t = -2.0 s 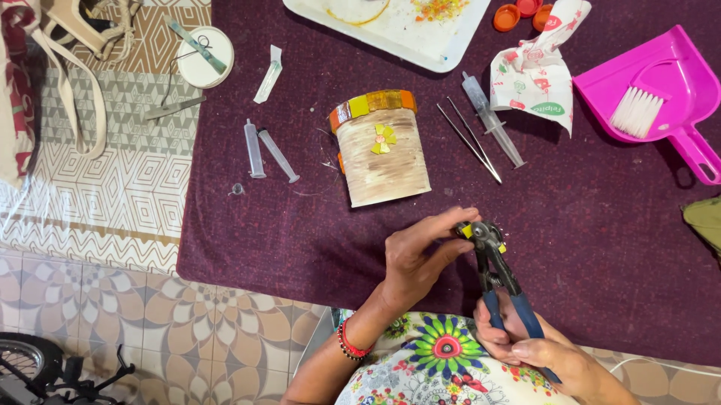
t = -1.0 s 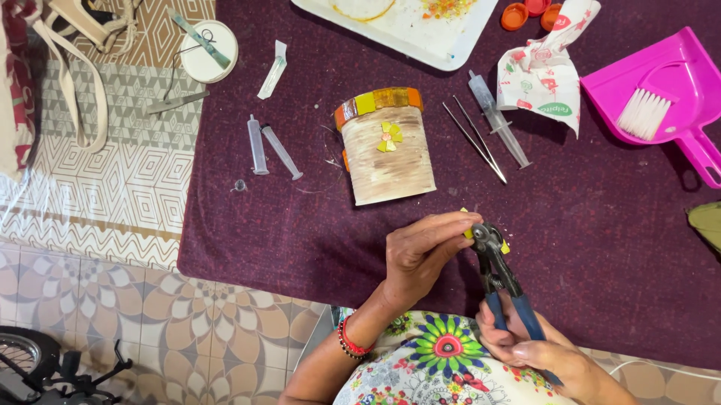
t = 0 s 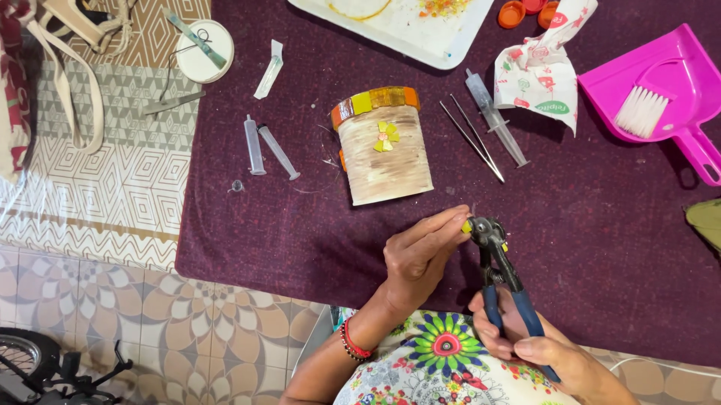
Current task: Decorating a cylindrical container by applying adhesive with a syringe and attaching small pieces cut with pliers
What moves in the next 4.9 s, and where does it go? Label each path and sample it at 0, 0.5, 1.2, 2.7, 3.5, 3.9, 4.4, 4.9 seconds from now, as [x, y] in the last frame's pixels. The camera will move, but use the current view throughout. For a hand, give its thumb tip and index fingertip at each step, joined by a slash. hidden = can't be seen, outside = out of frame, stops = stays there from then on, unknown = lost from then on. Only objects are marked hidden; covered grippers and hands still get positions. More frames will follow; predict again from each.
right hand: [516, 343]/[472, 314] [512, 345]/[478, 310] [505, 334]/[489, 323] [512, 336]/[479, 313] [518, 334]/[477, 315] [519, 333]/[473, 313] [515, 332]/[477, 315] [503, 330]/[489, 317]

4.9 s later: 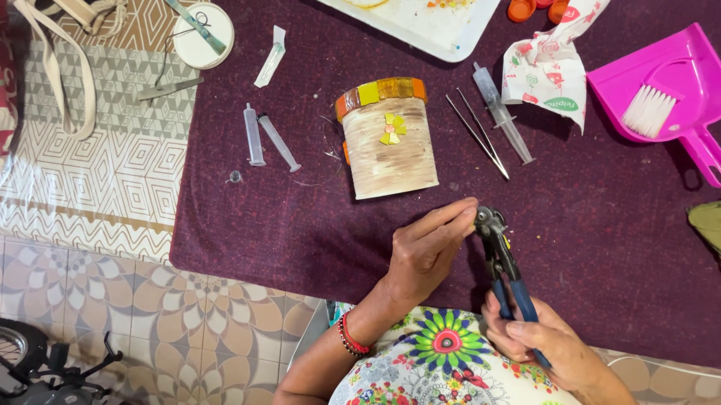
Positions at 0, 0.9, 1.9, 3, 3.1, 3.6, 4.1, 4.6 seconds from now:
left hand: [469, 229]/[476, 214] [474, 232]/[473, 225] [474, 227]/[470, 221] [471, 224]/[471, 221] [472, 224]/[472, 220] [475, 231]/[470, 223] [473, 231]/[466, 228] [470, 233]/[464, 228]
right hand: [506, 328]/[491, 315] [530, 342]/[491, 313] [509, 332]/[490, 308] [509, 336]/[481, 308] [509, 338]/[481, 309] [533, 338]/[486, 311] [545, 341]/[491, 312] [533, 333]/[497, 314]

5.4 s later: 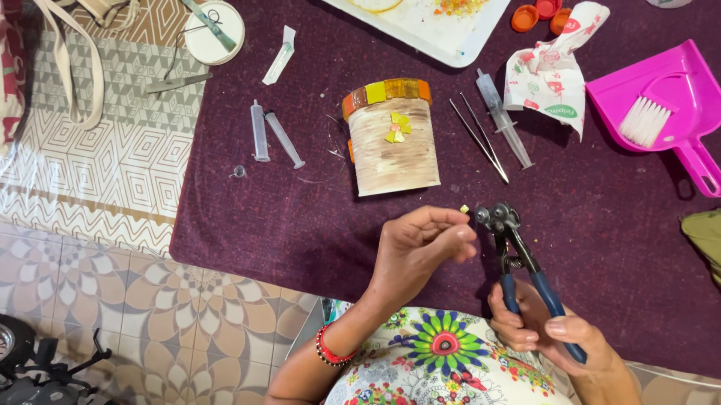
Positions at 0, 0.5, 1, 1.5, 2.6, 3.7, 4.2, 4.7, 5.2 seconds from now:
blue-handled tile nippers: [517, 260] [522, 259] [527, 257] [525, 260] [508, 270] [504, 270] stops
left hand: [466, 230]/[468, 220] [470, 237]/[480, 232] [469, 233]/[481, 227] [463, 226]/[471, 213] [464, 236]/[463, 221] [466, 232]/[459, 220] stops
right hand: [550, 325]/[493, 299] [548, 328]/[498, 301] [553, 329]/[505, 301] [546, 330]/[511, 308] [539, 339]/[495, 302] [523, 329]/[491, 303] [523, 330]/[488, 306] [519, 331]/[488, 311] [514, 329]/[485, 311]

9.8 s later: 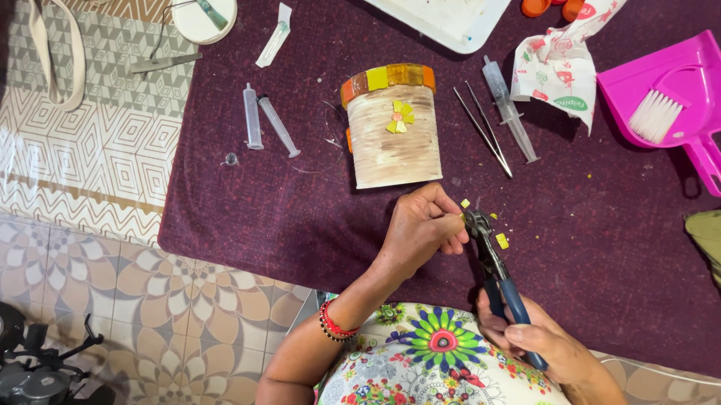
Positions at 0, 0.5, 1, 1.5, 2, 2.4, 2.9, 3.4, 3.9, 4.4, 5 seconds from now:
blue-handled tile nippers: [493, 266] [496, 264] [507, 261] [504, 264] [501, 265] [500, 266] [500, 265] [507, 271] [515, 273] stops
small yellow tile piece: hidden [463, 217] [460, 215] [463, 222] [460, 223] [460, 221] [458, 222] [459, 228] [459, 239] [459, 241] [458, 245]
left hand: [460, 223]/[457, 217] [461, 223]/[456, 216] [457, 223]/[456, 212] [458, 223]/[460, 219] [454, 230]/[453, 221] [453, 227]/[454, 219] [453, 225]/[453, 217] [452, 231]/[454, 224] [452, 241]/[454, 234] stops
right hand: [509, 331]/[479, 315] [513, 327]/[481, 306] [535, 329]/[486, 288] [534, 332]/[486, 306] [527, 330]/[486, 310] [516, 322]/[492, 314] [530, 329]/[487, 308] [527, 328]/[506, 324] [567, 326]/[514, 324] [565, 329]/[516, 323] [549, 332]/[520, 323]

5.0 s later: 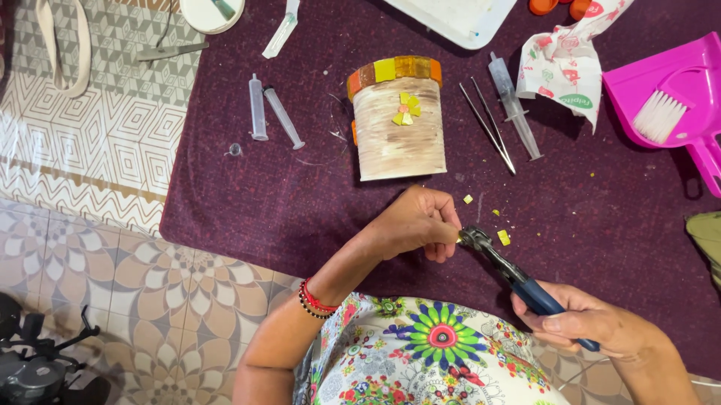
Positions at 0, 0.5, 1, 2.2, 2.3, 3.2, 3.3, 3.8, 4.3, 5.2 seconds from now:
blue-handled tile nippers: [513, 273] [543, 247] [534, 236] [491, 165] [492, 154] [484, 133] [483, 129] [492, 126] [487, 126] [485, 126]
small yellow tile piece: [458, 240] [458, 230] [470, 219] [378, 95] [380, 95] [380, 96] [380, 95] [383, 98] stops
cylindrical container with mosaic rim: [397, 119] [397, 119] [397, 119] [398, 128] [399, 129] [404, 139] stops
left hand: [453, 240]/[456, 234] [453, 231]/[460, 229] [451, 216]/[469, 216] [373, 99]/[373, 95] [374, 98]/[374, 90] [369, 103]/[376, 90] [370, 103]/[376, 90] [373, 106]/[376, 94] [371, 106]/[374, 90] [366, 108]/[379, 89]
right hand: [547, 328]/[518, 318] [593, 311]/[530, 290] [567, 305]/[516, 276] [426, 174]/[458, 151] [422, 169]/[457, 147] [416, 167]/[452, 133] stops

